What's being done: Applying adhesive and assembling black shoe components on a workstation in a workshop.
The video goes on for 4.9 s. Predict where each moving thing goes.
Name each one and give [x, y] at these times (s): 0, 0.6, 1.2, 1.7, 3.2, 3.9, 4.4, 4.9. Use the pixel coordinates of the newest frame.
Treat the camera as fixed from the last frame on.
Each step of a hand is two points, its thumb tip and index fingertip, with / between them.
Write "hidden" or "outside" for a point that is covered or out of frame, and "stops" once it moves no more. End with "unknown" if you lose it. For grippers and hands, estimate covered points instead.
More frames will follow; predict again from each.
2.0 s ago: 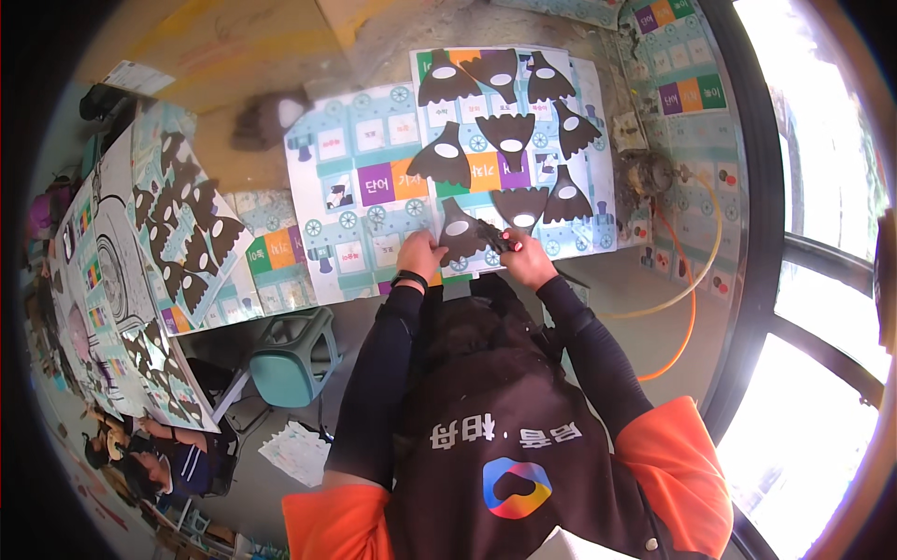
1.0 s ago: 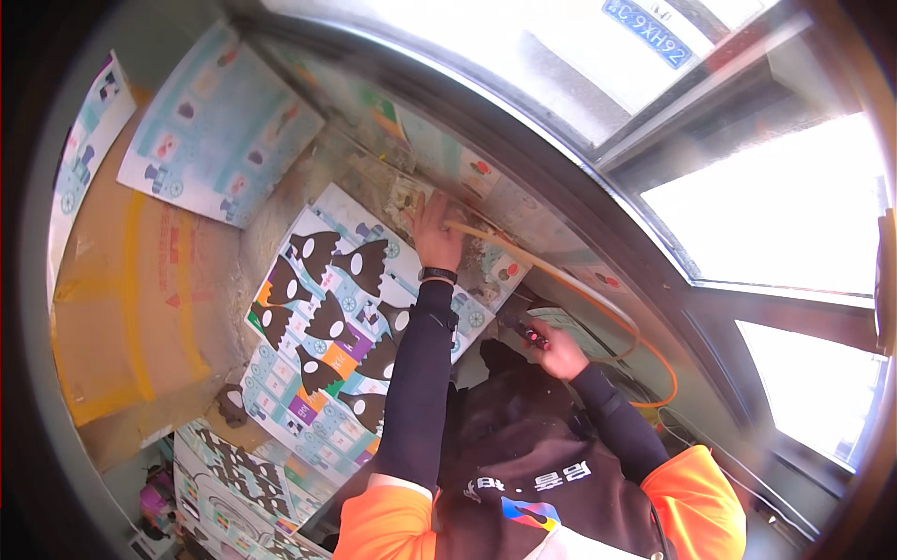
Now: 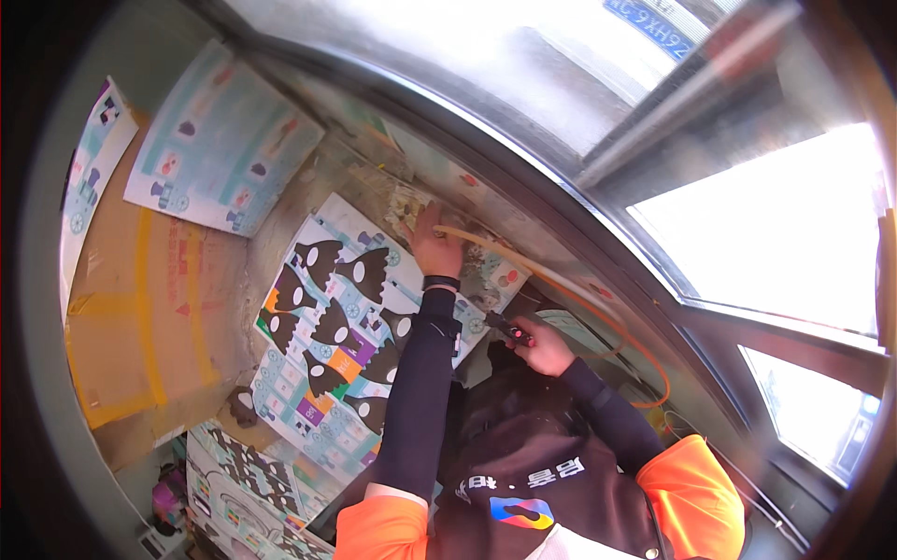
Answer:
black adhesive spray gun with red knobs: [507, 329] [504, 313] [372, 262] [382, 263] [381, 271] [368, 305] [356, 333] [362, 319]
left hand: [445, 221]/[440, 205] [455, 222]/[423, 208] [395, 293]/[378, 293] [395, 295]/[380, 296] [391, 302]/[378, 297] [335, 353]/[330, 342] [344, 350]/[337, 330] [347, 352]/[339, 330]
right hand: [514, 346]/[510, 328] [511, 334]/[502, 319] [386, 282]/[384, 276] [392, 277]/[389, 272] [395, 283]/[388, 279] [380, 316]/[374, 311] [366, 344]/[365, 339] [369, 330]/[370, 324]

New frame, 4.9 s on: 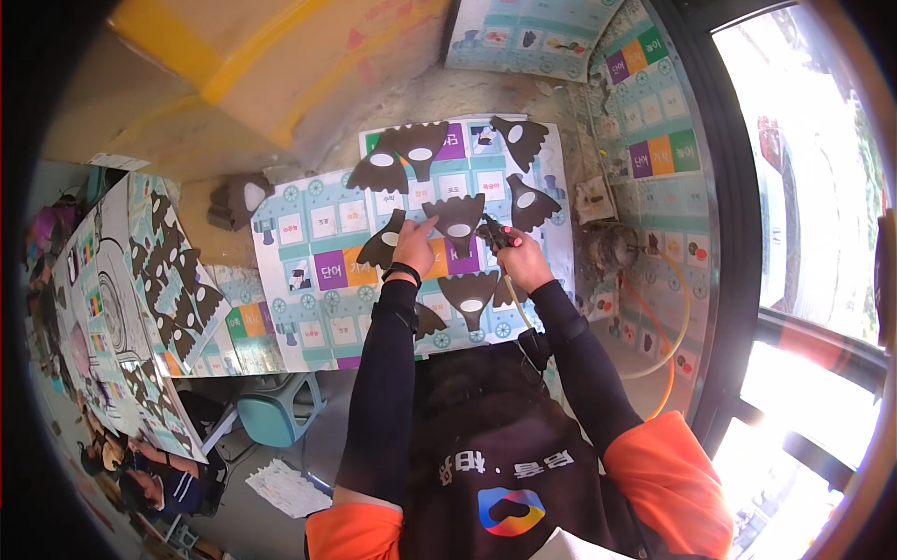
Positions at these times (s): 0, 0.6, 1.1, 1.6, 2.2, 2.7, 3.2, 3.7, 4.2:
black adhesive spray gun with red knobs: [498, 235] [492, 247] [499, 240] [479, 238] [447, 231] [462, 251] [412, 245] [418, 246] [414, 252]
left hand: [423, 241]/[436, 217] [422, 243]/[434, 217] [422, 237]/[433, 212] [363, 248]/[341, 236] [350, 253]/[343, 240] [386, 256]/[371, 266] [390, 266]/[377, 271] stops
right hand: [500, 250]/[498, 245] [499, 264]/[495, 257] [497, 251]/[494, 244] [476, 260]/[476, 241] [452, 259]/[445, 237] [454, 271]/[457, 255] [414, 270]/[411, 257] [419, 266]/[418, 257] [420, 269]/[419, 255]

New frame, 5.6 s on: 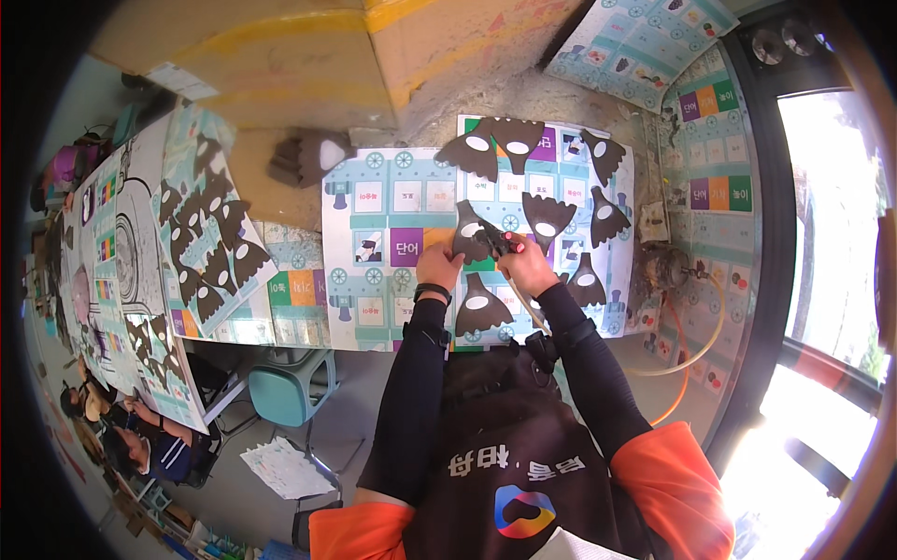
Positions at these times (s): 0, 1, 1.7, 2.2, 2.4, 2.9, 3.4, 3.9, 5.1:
black adhesive spray gun with red knobs: [498, 241] [515, 143] [503, 150] [510, 149] [513, 153] [503, 153] [513, 162] [560, 151] [565, 158]
left hand: [462, 256]/[448, 259] [380, 221]/[374, 226] [378, 223]/[372, 226] stops
right hand: [504, 261]/[499, 249] [508, 167]/[506, 165] [500, 170]/[498, 166] [506, 161]/[505, 164] [511, 166]/[510, 167] [498, 166]/[496, 167] [512, 178]/[511, 176] [559, 172]/[557, 167] [567, 170]/[568, 177]

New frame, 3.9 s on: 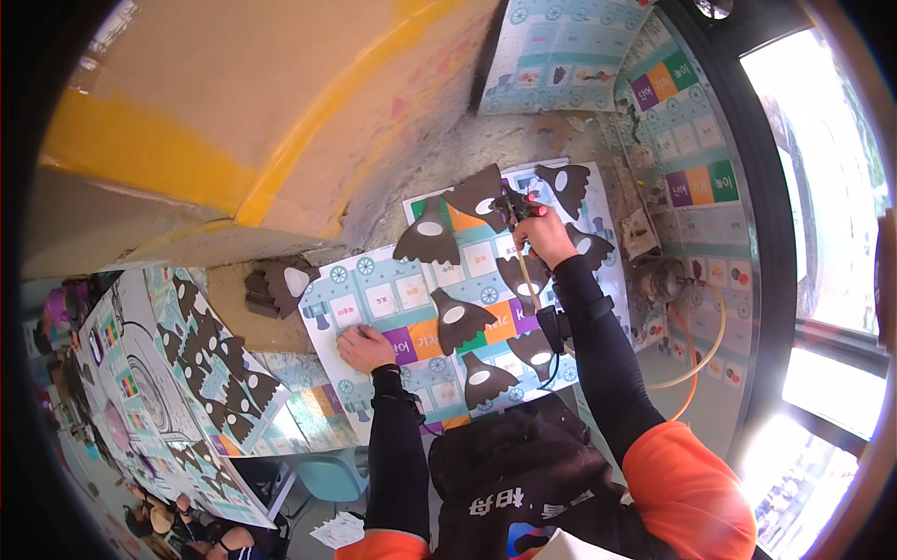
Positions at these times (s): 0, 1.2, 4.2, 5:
black adhesive spray gun with red knobs: [516, 207] [524, 213] [600, 192] [629, 284]
right hand: [521, 232]/[517, 225] [529, 226]/[532, 233] [595, 212]/[593, 210] [629, 309]/[633, 292]

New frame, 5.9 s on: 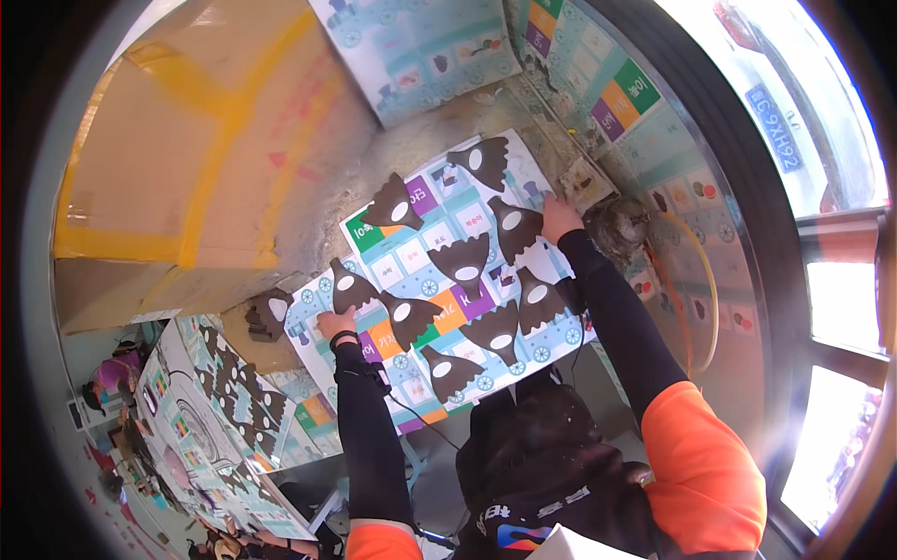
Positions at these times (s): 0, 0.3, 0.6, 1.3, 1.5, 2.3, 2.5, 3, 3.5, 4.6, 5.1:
black scalloped shoe piece: [450, 374] [450, 374] [450, 374] [450, 374] [450, 374] [450, 374] [450, 374] [450, 374] [422, 423] [455, 523] [479, 496]
black scalloped shoe piece: [516, 227] [513, 231] [503, 256] [503, 256] [503, 256] [503, 256] [503, 256] [503, 256] [498, 314] [353, 463] [377, 481]
black scalloped shoe piece: [462, 262] [462, 262] [462, 262] [462, 262] [462, 262] [462, 262] [462, 262] [462, 262] [448, 316] [355, 481] [397, 496]
black scalloped shoe piece: [409, 318] [409, 318] [409, 318] [409, 318] [409, 318] [409, 318] [409, 318] [409, 318] [380, 379] [379, 530] [432, 522]
black scalloped shoe piece: [350, 288] [358, 275] [377, 263] [377, 262] [377, 262] [377, 262] [377, 262] [377, 262] [345, 328] [320, 530] [396, 540]
black scalloped shoe piece: [392, 204] [392, 204] [392, 204] [386, 214] [396, 209] [403, 219] [403, 219] [403, 219] [380, 252] [293, 480] [371, 518]
train-print backing sheet: [457, 276] [457, 276] [457, 276] [457, 276] [457, 276] [457, 276] [467, 280] [465, 284] [443, 353] [379, 501] [410, 494]
left hand: [348, 305]/[332, 315] [351, 290]/[349, 291] [362, 290]/[353, 292] [428, 510]/[425, 509] [456, 513]/[451, 512] [430, 484]/[427, 481] [436, 495]/[434, 492] [462, 511]/[461, 508] [437, 523]/[437, 517] [494, 496]/[495, 487] [486, 468]/[482, 467]
right hand: [550, 221]/[549, 203] [543, 233]/[546, 213] [531, 211]/[525, 193] [407, 191]/[391, 179] [403, 194]/[392, 187] [573, 309]/[575, 287] [565, 298]/[571, 286] [559, 287]/[555, 281] [564, 330]/[554, 312] [422, 403]/[406, 399] [436, 387]/[429, 385]

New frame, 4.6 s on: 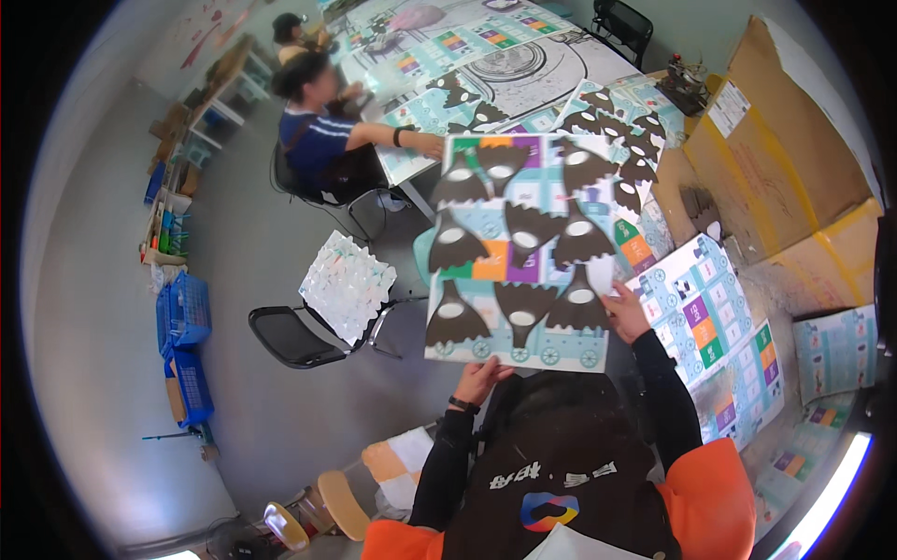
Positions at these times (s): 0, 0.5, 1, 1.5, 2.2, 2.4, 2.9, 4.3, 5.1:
black scalloped shoe piece: [454, 318] [442, 338] [445, 321] hidden hidden hidden hidden hidden hidden
black scalloped shoe piece: [580, 237] [483, 244] [482, 242] hidden hidden hidden hidden hidden hidden
black scalloped shoe piece: [530, 230] [454, 260] [455, 254] hidden hidden hidden hidden hidden hidden
black scalloped shoe piece: [454, 244] [418, 291] [424, 282] hidden hidden hidden hidden hidden hidden
black scalloped shoe piece: [458, 183] [403, 254] [411, 247] hidden hidden hidden hidden hidden hidden
black scalloped shoe piece: [502, 164] [421, 231] [425, 228] hidden hidden hidden hidden hidden hidden
train-print backing sheet: [521, 252] [458, 273] [459, 264] [435, 261] [444, 232] stops
train-print sheet with black shoe pieces: [619, 137] [619, 137] [619, 137] [619, 137] [588, 135] [584, 135] [582, 135] [663, 340] [675, 336]
left hand: [493, 357]/[501, 358] [476, 346]/[476, 342] [472, 329]/[470, 325] [458, 288]/[453, 289] [513, 186]/[497, 182] [511, 190]/[496, 189] [509, 181]/[507, 183] [554, 314]/[560, 314] [603, 287]/[608, 276]
right hand: [603, 297]/[600, 282] [599, 307]/[594, 301] [638, 330]/[635, 326] [639, 330]/[634, 322] [666, 332]/[664, 327] [659, 327]/[658, 322] [657, 334]/[658, 331] [607, 443]/[617, 437] [688, 387]/[707, 378]

